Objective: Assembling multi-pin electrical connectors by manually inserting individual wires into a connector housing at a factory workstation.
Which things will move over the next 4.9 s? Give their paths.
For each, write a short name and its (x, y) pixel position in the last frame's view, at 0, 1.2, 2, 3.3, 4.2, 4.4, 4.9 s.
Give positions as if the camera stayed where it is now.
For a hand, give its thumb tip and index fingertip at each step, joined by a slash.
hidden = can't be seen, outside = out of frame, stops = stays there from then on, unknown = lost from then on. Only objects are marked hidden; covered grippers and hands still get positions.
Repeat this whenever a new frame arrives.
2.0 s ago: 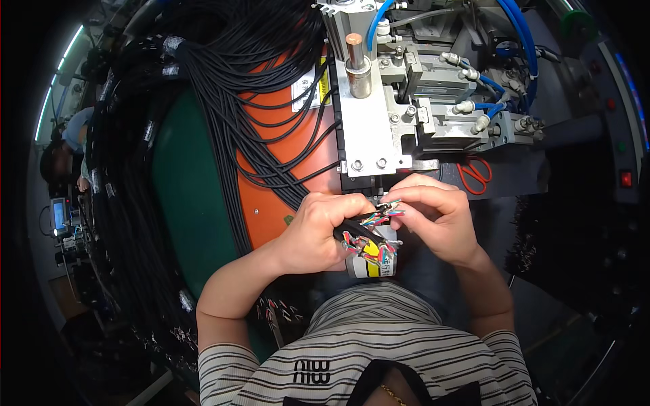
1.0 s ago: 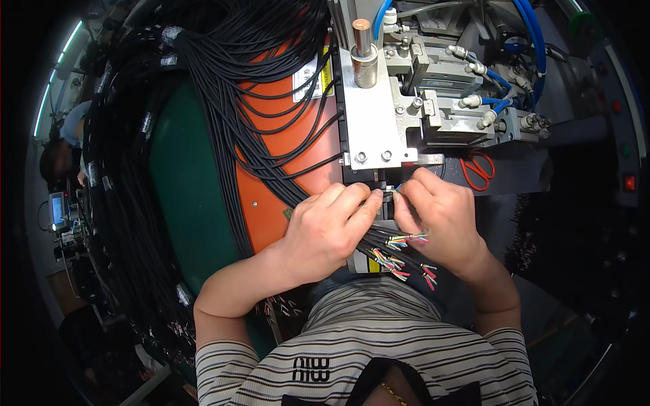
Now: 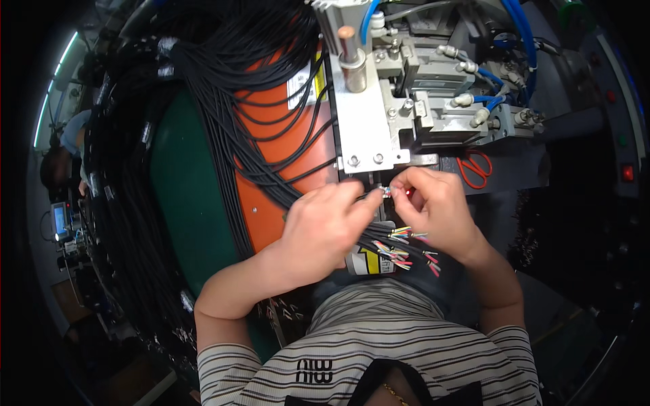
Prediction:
bundle of black cables with colored wire ends: (376, 238) (354, 239) (364, 243) (377, 248) (346, 240) (347, 234) (364, 250)
single black cable with colored wires: (384, 191) (322, 179) (322, 179) (322, 179) (322, 179) hidden hidden
single black cable with colored wires: hidden (382, 206) (385, 206) (383, 196) (378, 192) (322, 181) (322, 181)
single black cable with colored wires: hidden hidden hidden hidden hidden (379, 226) (383, 212)
left hand: (352, 227)/(369, 199) (363, 226)/(370, 204) (380, 227)/(371, 210) (359, 229)/(376, 200) (324, 222)/(342, 194) (344, 215)/(349, 194) (377, 225)/(375, 209)
right hand: (396, 189)/(397, 187) (394, 201)/(383, 192) (406, 200)/(383, 188) (396, 202)/(401, 201) (401, 200)/(402, 187) (394, 231)/(385, 216) (384, 218)/(376, 208)

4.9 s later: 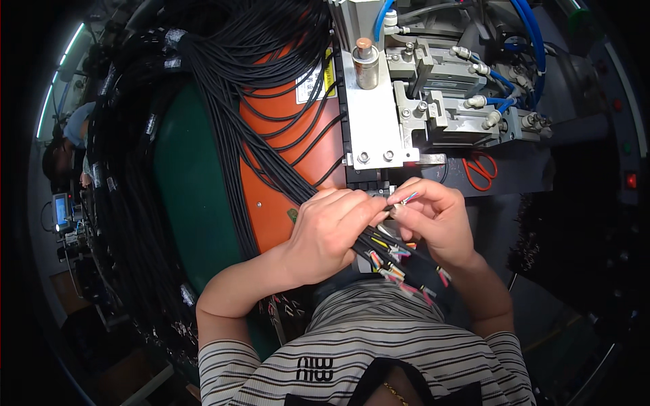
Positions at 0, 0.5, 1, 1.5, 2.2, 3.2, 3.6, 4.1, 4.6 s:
bundle of black cables with colored wire ends: (370, 245) (373, 240) (367, 234) (361, 231) (353, 226) (379, 240) (380, 241) (388, 243) (390, 238)
single black cable with colored wires: (390, 207) (390, 203) (390, 200) (392, 203) (389, 205) (393, 191) stops
left hand: (384, 219)/(382, 203) (372, 223)/(373, 211) (383, 214)/(377, 206) (377, 238)/(373, 216) (372, 235)/(369, 222) (366, 219)/(386, 189) (367, 227)/(388, 193) (368, 225)/(391, 189) (378, 215)/(379, 198)
right hand: (391, 213)/(383, 203) (416, 195)/(390, 191) (410, 202)/(386, 195) (400, 204)/(385, 196) (399, 205)/(385, 200) (404, 198)/(406, 195) (403, 196)/(406, 194) (405, 194)/(409, 191) (403, 190)/(409, 192)

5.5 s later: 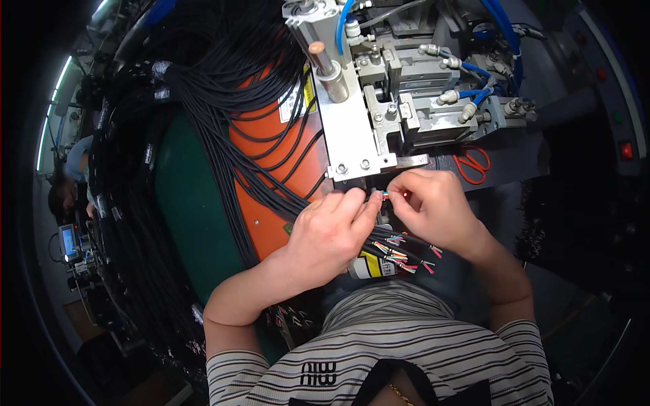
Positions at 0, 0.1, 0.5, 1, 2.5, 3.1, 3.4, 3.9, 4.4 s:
bundle of black cables with colored wire ends: (377, 241) (354, 246) (343, 276) (354, 244) (355, 249) (361, 244) (367, 250) (368, 248) (375, 255)
single black cable with colored wires: (383, 194) (373, 198) (307, 187) stops
left hand: (357, 231)/(374, 198) (341, 230)/(361, 204) (350, 249)/(354, 237) (354, 242)/(363, 209) (368, 233)/(366, 218) (361, 234)/(363, 212) (361, 235)/(366, 217) (368, 238)/(372, 211) (361, 238)/(381, 200)
right hand: (392, 196)/(394, 190) (388, 197)/(391, 197) (386, 207)/(384, 198) (381, 210)/(372, 199) (391, 203)/(387, 205) (381, 211)/(373, 197) (388, 215)/(372, 204) (390, 210)/(388, 205) (393, 205)/(396, 203)

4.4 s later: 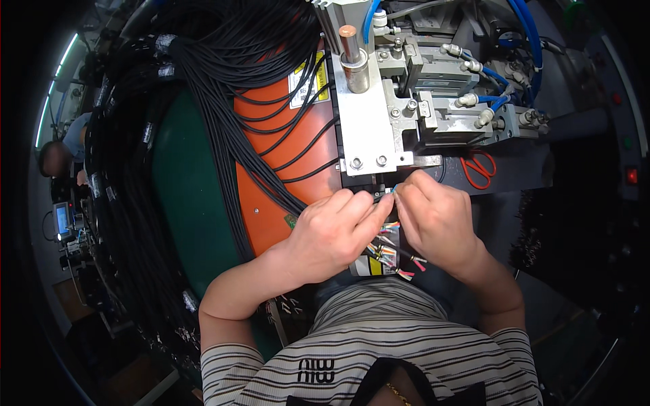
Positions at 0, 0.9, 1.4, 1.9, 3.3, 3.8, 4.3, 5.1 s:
bundle of black cables with colored wire ends: (378, 249) (383, 244) (377, 239) (343, 242) (358, 238) (372, 247) (377, 253) (382, 244)
single black cable with colored wires: (386, 193) (388, 192) (387, 191) (331, 178) stops
single black cable with colored wires: hidden hidden hidden (371, 215) (382, 201) (385, 206) (385, 192) (387, 188)
left hand: (364, 230)/(388, 193) (363, 226)/(388, 193) (359, 222)/(381, 193) (350, 214)/(359, 195) (372, 219)/(367, 213) (371, 228)/(374, 209) (366, 233)/(387, 197) (371, 220)/(382, 193)
right hand: (399, 199)/(403, 197) (400, 196)/(401, 188) (399, 195)/(401, 191) (393, 218)/(386, 204) (399, 202)/(382, 196) (397, 205)/(400, 203) (399, 199)/(403, 197) (399, 197)/(403, 195)

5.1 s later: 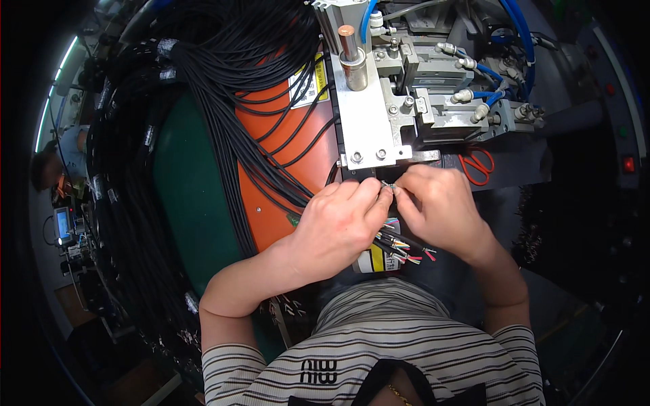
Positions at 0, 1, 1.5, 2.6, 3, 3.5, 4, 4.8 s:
bundle of black cables with colored wire ends: (384, 241) (379, 243) (378, 244) (343, 242) (373, 248) (369, 240) (353, 228) (383, 245)
single black cable with colored wires: (387, 185) (387, 187) (386, 186) (321, 173) stops
single black cable with colored wires: hidden hidden hidden (373, 199) (389, 199) (387, 199) (384, 200) (386, 185)
left hand: (372, 217)/(382, 189) (370, 229)/(390, 192) (368, 230)/(389, 191) (359, 216)/(362, 196) (377, 224)/(379, 208) (377, 212)/(373, 209) (376, 216)/(373, 214) (368, 226)/(392, 190)
right hand: (399, 194)/(403, 192) (404, 193)/(401, 187) (399, 194)/(400, 185) (386, 211)/(378, 200) (386, 205)/(378, 189) (403, 196)/(386, 189) (395, 202)/(386, 199) (401, 197)/(401, 192)

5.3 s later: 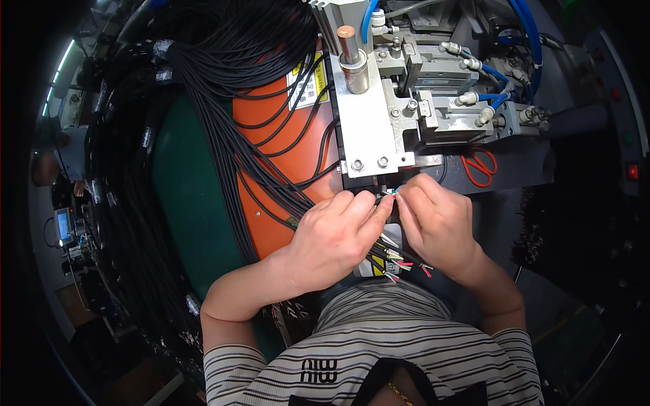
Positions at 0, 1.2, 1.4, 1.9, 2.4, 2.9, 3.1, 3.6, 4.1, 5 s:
bundle of black cables with colored wire ends: (379, 252) (333, 218) (347, 238) (372, 252) (362, 246) (346, 228) (343, 224) (370, 245) (381, 251) (342, 247)
single black cable with colored wires: (388, 193) (316, 177) (316, 177) (316, 177) (316, 177) (316, 177) (316, 177) (316, 177) (316, 177) hidden
single black cable with colored wires: hidden (389, 206) (386, 208) (392, 208) (385, 207) (390, 202) (389, 203) (388, 194) (388, 192) (320, 181)
left hand: (367, 231)/(392, 196) (325, 213)/(339, 188) (365, 227)/(377, 203) (374, 233)/(382, 204) (377, 218)/(375, 211) (375, 218)/(375, 220) (376, 217)/(376, 223) (362, 235)/(380, 193) (367, 231)/(392, 195) (337, 218)/(346, 195)
right hand: (402, 201)/(403, 198) (408, 219)/(400, 200) (392, 213)/(386, 194) (408, 198)/(389, 196) (401, 213)/(392, 184) (404, 206)/(386, 196) (401, 206)/(387, 195) (405, 200)/(408, 200) (405, 201)/(405, 195) (381, 231)/(377, 212)

